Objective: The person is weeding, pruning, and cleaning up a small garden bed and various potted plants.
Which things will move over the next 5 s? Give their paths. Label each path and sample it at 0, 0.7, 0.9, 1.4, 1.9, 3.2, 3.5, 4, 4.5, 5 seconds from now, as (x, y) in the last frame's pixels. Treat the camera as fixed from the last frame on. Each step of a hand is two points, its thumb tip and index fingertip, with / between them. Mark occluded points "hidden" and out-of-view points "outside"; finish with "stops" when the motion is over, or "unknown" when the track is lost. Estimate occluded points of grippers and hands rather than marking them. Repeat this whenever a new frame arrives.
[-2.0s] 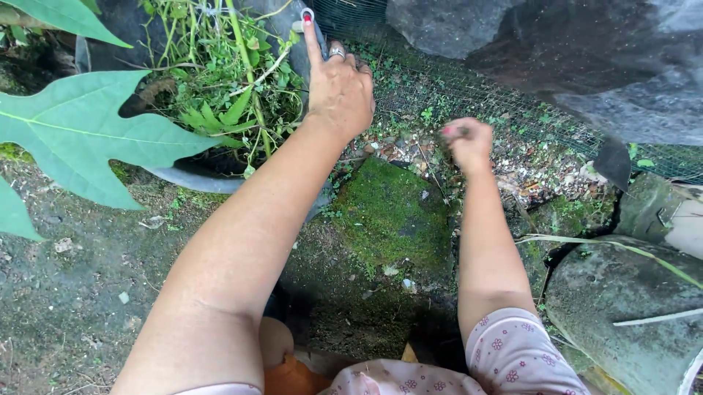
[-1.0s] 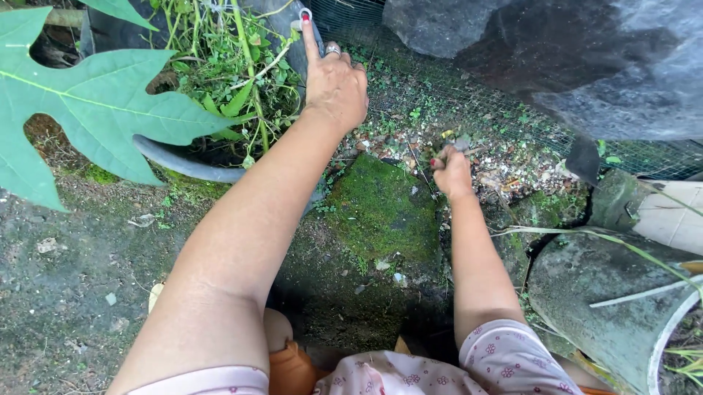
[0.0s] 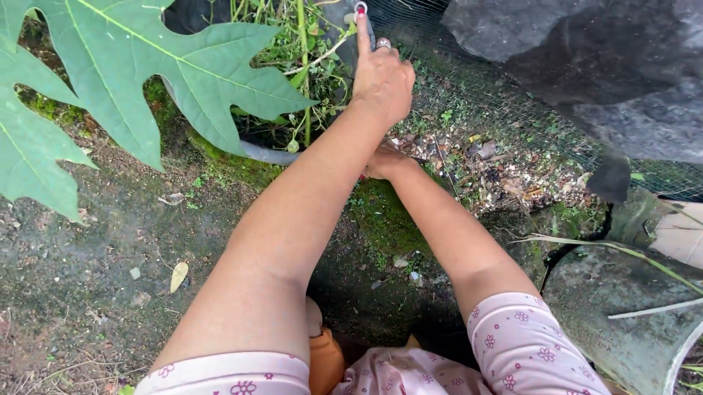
black plastic bucket of weeds: (261, 64) (259, 66) (259, 66) (256, 68) (256, 67) (256, 64) (253, 57) stops
handful of small weeds with a dry stalk: (491, 95) (465, 87) (400, 125) (409, 112) hidden hidden hidden (427, 102) (414, 108) (398, 116)
left hand: (402, 78)/(394, 72) (396, 78)/(389, 72) (399, 83)/(388, 73) (398, 91)/(391, 73) (397, 81)/(392, 75) (397, 83)/(390, 74) (395, 77)/(389, 66) (383, 64)/(383, 55) (390, 79)/(388, 64) (390, 81)/(387, 66)
right hand: (361, 171)/(355, 146) (456, 86)/(449, 78) (391, 131)/(389, 117) (389, 114)/(388, 109) (339, 153)/(338, 138) (355, 151)/(353, 134) (386, 120)/(384, 99) (408, 103)/(408, 100) (402, 108)/(402, 103) (377, 96)/(380, 87)

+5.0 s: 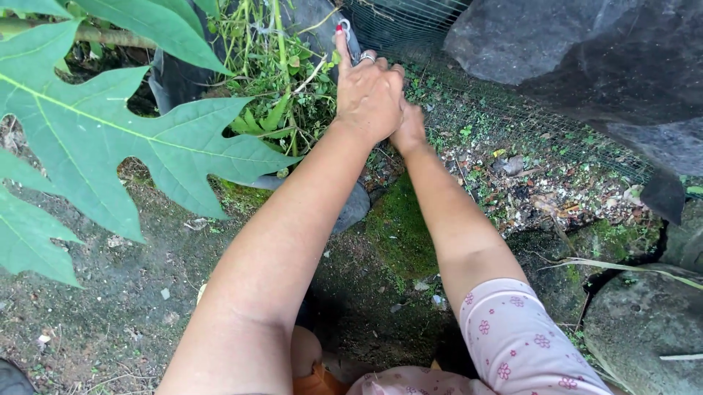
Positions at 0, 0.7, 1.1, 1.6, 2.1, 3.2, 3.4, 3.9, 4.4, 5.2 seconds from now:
black plastic bucket of weeds: (253, 86) (261, 75) (263, 73) (267, 74) (265, 74) (244, 73) (244, 74) (244, 68) (240, 69) (234, 66)
handful of small weeds with a dry stalk: (411, 126) (390, 137) (470, 128) (414, 136) (401, 131) (459, 131) (463, 135) (458, 135) (475, 131) (482, 133)
left hand: (395, 97)/(392, 81) (394, 90)/(391, 79) (397, 88)/(389, 78) (398, 85)/(392, 76) (400, 91)/(393, 78) (388, 85)/(387, 73) (389, 85)/(388, 72) (396, 90)/(393, 74) stops
right hand: (388, 106)/(391, 97) (380, 148)/(373, 139) (464, 118)/(457, 113) (397, 146)/(400, 137) (387, 141)/(385, 136) (450, 130)/(448, 127) (452, 131)/(452, 127) (449, 134)/(446, 130) (466, 131)/(480, 129) (481, 126)/(484, 121)

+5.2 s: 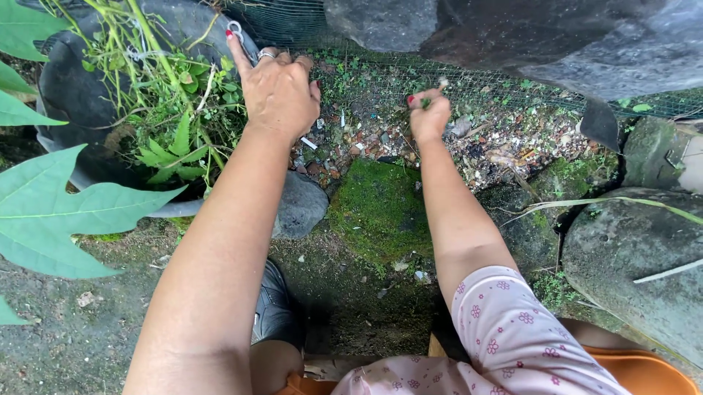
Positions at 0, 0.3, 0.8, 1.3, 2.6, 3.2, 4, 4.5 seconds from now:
black plastic bucket of weeds: (152, 105) (148, 108) (150, 106) (169, 111) stops
handful of small weeds with a dry stalk: (424, 103) (524, 93) (457, 96) (489, 158) (459, 173) (440, 164) (438, 149) (476, 164)
left hand: (310, 87)/(304, 70) (311, 84)/(304, 69) (312, 87)/(306, 69) (306, 86)/(307, 66) (404, 203)/(397, 178) stops
right hand: (421, 97)/(423, 91) (507, 86)/(515, 79) (451, 98)/(461, 97) (472, 138)/(477, 143) (447, 180)/(447, 176) (438, 168)/(442, 163) (434, 153)/(438, 147) (464, 172)/(462, 162)

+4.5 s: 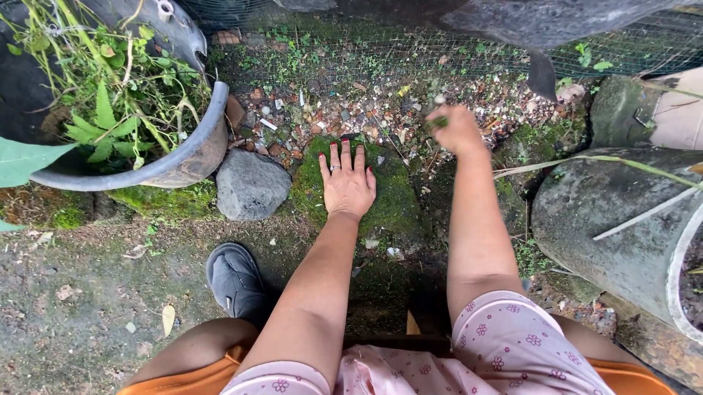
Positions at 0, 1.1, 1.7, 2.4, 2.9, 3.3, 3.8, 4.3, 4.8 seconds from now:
handful of small weeds with a dry stalk: (438, 121) (483, 115) (477, 120) (445, 125) (461, 120) (416, 136) (455, 130) (442, 120) (391, 121)
right hand: (427, 130)/(425, 120) (465, 115)/(465, 114) (458, 125)/(457, 121) (433, 132)/(433, 127) (453, 128)/(450, 124) (423, 144)/(420, 134) (440, 131)/(442, 126) (421, 126)/(423, 121) (392, 128)/(390, 118)

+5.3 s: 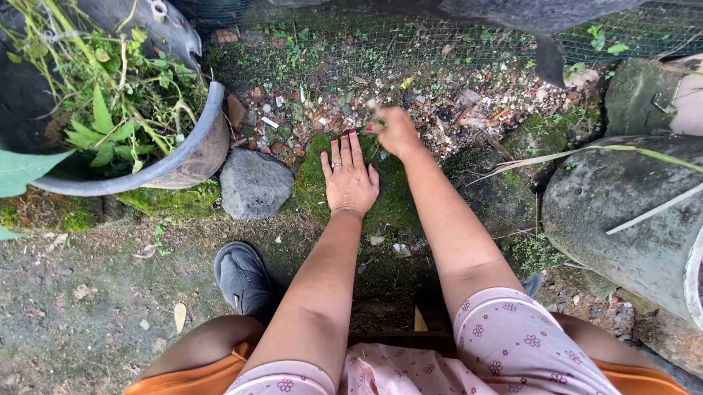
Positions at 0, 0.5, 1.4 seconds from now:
handful of small weeds with a dry stalk: (378, 122) (410, 117) (560, 74)
left hand: (370, 167)/(349, 132) (391, 141)/(379, 110) (413, 111)/(401, 64)
right hand: (376, 128)/(373, 122) (403, 104)/(405, 100) (543, 71)/(565, 75)

